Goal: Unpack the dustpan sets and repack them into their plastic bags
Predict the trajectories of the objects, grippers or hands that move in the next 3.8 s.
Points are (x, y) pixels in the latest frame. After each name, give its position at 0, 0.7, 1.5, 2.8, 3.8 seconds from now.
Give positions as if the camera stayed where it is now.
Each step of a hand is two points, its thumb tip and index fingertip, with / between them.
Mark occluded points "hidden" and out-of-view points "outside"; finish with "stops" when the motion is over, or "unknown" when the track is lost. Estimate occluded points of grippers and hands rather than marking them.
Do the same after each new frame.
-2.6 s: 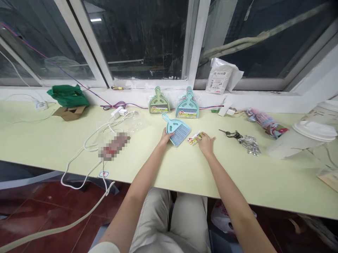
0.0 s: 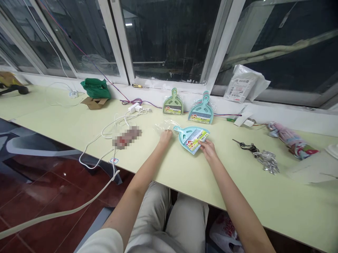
light blue dustpan and brush set: (191, 138) (192, 141) (191, 134) (198, 131) (195, 132)
clear plastic bag: (166, 126) (168, 124) (177, 117) (182, 124) hidden
left hand: (170, 135)/(173, 136) (167, 130)/(168, 132) (175, 124)/(171, 124) (191, 133)/(193, 132) (189, 137)/(189, 132)
right hand: (197, 141)/(200, 139) (198, 142)/(200, 139) (196, 139)/(198, 137) (201, 137)/(204, 137) (203, 136)/(202, 138)

